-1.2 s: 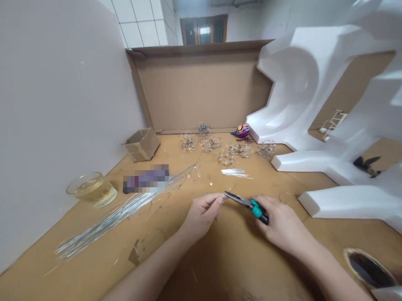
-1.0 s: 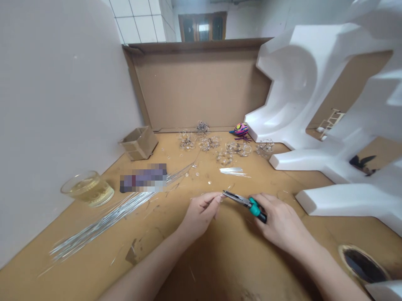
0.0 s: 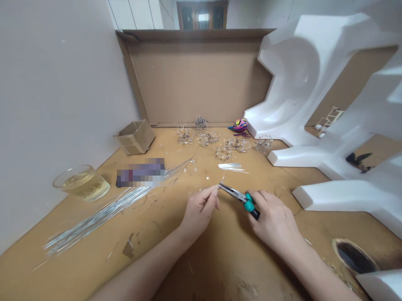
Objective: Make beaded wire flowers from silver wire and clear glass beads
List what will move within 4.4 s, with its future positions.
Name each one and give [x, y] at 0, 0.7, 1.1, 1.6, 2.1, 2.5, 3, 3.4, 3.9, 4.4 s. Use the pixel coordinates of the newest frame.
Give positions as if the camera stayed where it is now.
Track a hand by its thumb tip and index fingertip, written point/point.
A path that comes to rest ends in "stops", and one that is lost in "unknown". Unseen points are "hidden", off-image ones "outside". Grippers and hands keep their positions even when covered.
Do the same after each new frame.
teal-handled needle-nose pliers: [246, 201] [249, 199] [252, 200] [254, 202] [255, 202] [255, 202] [257, 204] [261, 201] [264, 203] [274, 193]
silver wire loop with clear beads: [218, 190] [218, 192] [220, 199] [222, 203] [222, 202] [222, 202] [223, 202] [221, 201] [214, 193] [223, 199]
left hand: [216, 191]/[221, 206] [214, 187]/[222, 189] [216, 191]/[225, 195] [219, 192]/[228, 198] [218, 191]/[226, 199] [217, 191]/[226, 197] [218, 192]/[227, 197] [216, 188]/[224, 194] [203, 180]/[210, 183] [211, 184]/[214, 191]
right hand: [252, 209]/[248, 198] [258, 208]/[246, 195] [261, 208]/[248, 196] [265, 210]/[253, 201] [266, 210]/[255, 203] [267, 210]/[256, 201] [269, 212]/[259, 204] [275, 212]/[261, 202] [268, 209]/[267, 202] [244, 198]/[241, 216]

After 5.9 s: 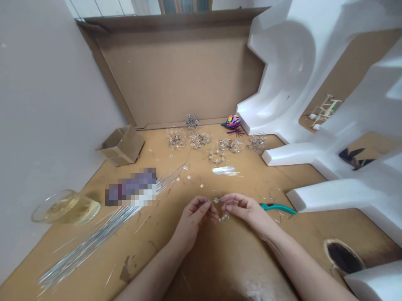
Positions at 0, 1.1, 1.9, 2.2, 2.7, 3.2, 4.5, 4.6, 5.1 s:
silver wire loop with clear beads: [219, 211] [216, 214] [216, 228] [215, 227] [215, 230] [215, 229] [222, 234] [221, 233] [221, 229]
short piece of silver wire: hidden hidden hidden hidden hidden [230, 171] [230, 215] [230, 215] [229, 212]
left hand: [209, 203]/[210, 207] [205, 200]/[211, 204] [207, 203]/[209, 202] [203, 202]/[206, 200] [206, 205]/[209, 204] [206, 205]/[210, 205] [228, 215]/[225, 217] [228, 215]/[225, 218] [227, 210]/[225, 214]

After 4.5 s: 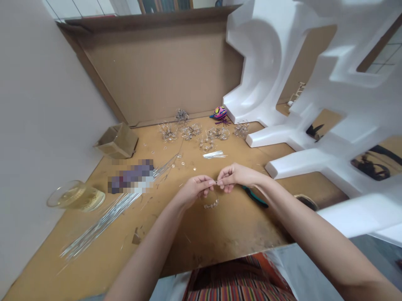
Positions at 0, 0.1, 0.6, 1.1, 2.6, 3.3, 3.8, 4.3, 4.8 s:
teal-handled needle-nose pliers: [250, 192] [250, 192] [250, 192] [250, 192] [244, 173] [235, 173] [237, 176] [241, 171] [245, 166]
silver wire loop with clear beads: [210, 196] [210, 196] [210, 195] [210, 194] [202, 197] [202, 198] [202, 198] [204, 199] [205, 198]
left hand: [214, 182]/[213, 186] [215, 183]/[213, 186] [214, 180]/[213, 185] [215, 180]/[215, 183] [205, 179]/[201, 183] [205, 181]/[197, 188] [208, 182]/[205, 186] [208, 183]/[206, 186] [208, 182]/[203, 189]
right hand: [218, 184]/[218, 184] [218, 185]/[218, 185] [218, 182]/[219, 181] [216, 181]/[220, 179] [251, 172]/[243, 167] [244, 165]/[235, 164] [251, 171]/[239, 172] unknown

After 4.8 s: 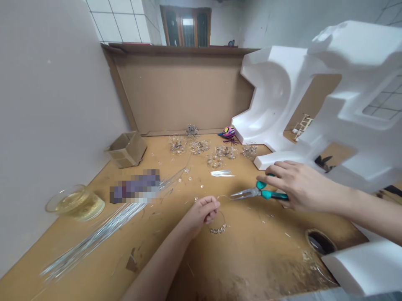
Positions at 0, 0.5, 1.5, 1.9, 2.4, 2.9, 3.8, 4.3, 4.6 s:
teal-handled needle-nose pliers: [261, 191] [249, 202] [246, 202] [248, 203] [259, 204] [247, 207] [258, 194] stops
left hand: [220, 204]/[214, 211] [220, 205]/[213, 211] [220, 205]/[212, 212] [220, 203]/[214, 212] [216, 199]/[214, 208] [219, 203]/[215, 212] [205, 208]/[204, 210] [212, 214]/[211, 214] [212, 214]/[214, 215]
right hand: [272, 193]/[259, 185] [263, 196]/[247, 192] [262, 194]/[246, 192] [268, 201]/[253, 198] [267, 214]/[260, 204] [245, 210]/[246, 199] [229, 199]/[227, 203] [228, 201]/[225, 204] [227, 200]/[223, 203]

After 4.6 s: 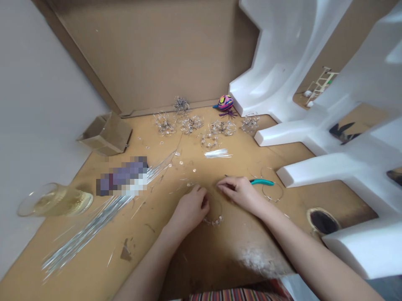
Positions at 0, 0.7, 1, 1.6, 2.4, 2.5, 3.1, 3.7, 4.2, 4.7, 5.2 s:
silver wire loop with clear beads: [212, 212] [213, 212] [214, 212] [196, 199] [200, 192] [201, 193] [203, 197] [208, 195] [209, 194] [212, 197] [210, 198]
left hand: [205, 202]/[207, 203] [210, 198]/[212, 195] [211, 195]/[212, 195] [192, 179]/[189, 182] [189, 179]/[188, 181] [189, 179]/[187, 180] [191, 179]/[190, 183] [198, 182]/[196, 186] [196, 181]/[195, 185] [202, 184]/[202, 187] [205, 188]/[207, 189]
right hand: [221, 188]/[216, 190] [220, 187]/[218, 191] [216, 189]/[214, 194] [207, 217]/[216, 209] [209, 202]/[209, 203] [211, 198]/[212, 200] [216, 195]/[212, 186] [217, 193]/[214, 186] [218, 186]/[219, 186] [215, 189]/[216, 189] [215, 192]/[212, 192]

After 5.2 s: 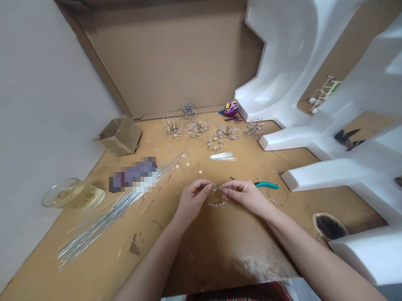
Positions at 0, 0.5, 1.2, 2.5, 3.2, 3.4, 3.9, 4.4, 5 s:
teal-handled needle-nose pliers: [258, 185] [258, 185] [258, 185] [258, 185] [258, 185] [249, 191] [252, 192] [261, 204] [260, 205]
silver wire loop with clear beads: [217, 196] [216, 206] [217, 208] [214, 201] [216, 205] [215, 206] [209, 216] [212, 217] [215, 215]
right hand: [222, 191]/[219, 190] [221, 196]/[219, 198] [220, 195]/[220, 198] [224, 191]/[221, 193] [226, 194]/[221, 192] [244, 197]/[239, 185] [262, 203]/[254, 188] [280, 219]/[262, 217] [278, 219]/[267, 221]

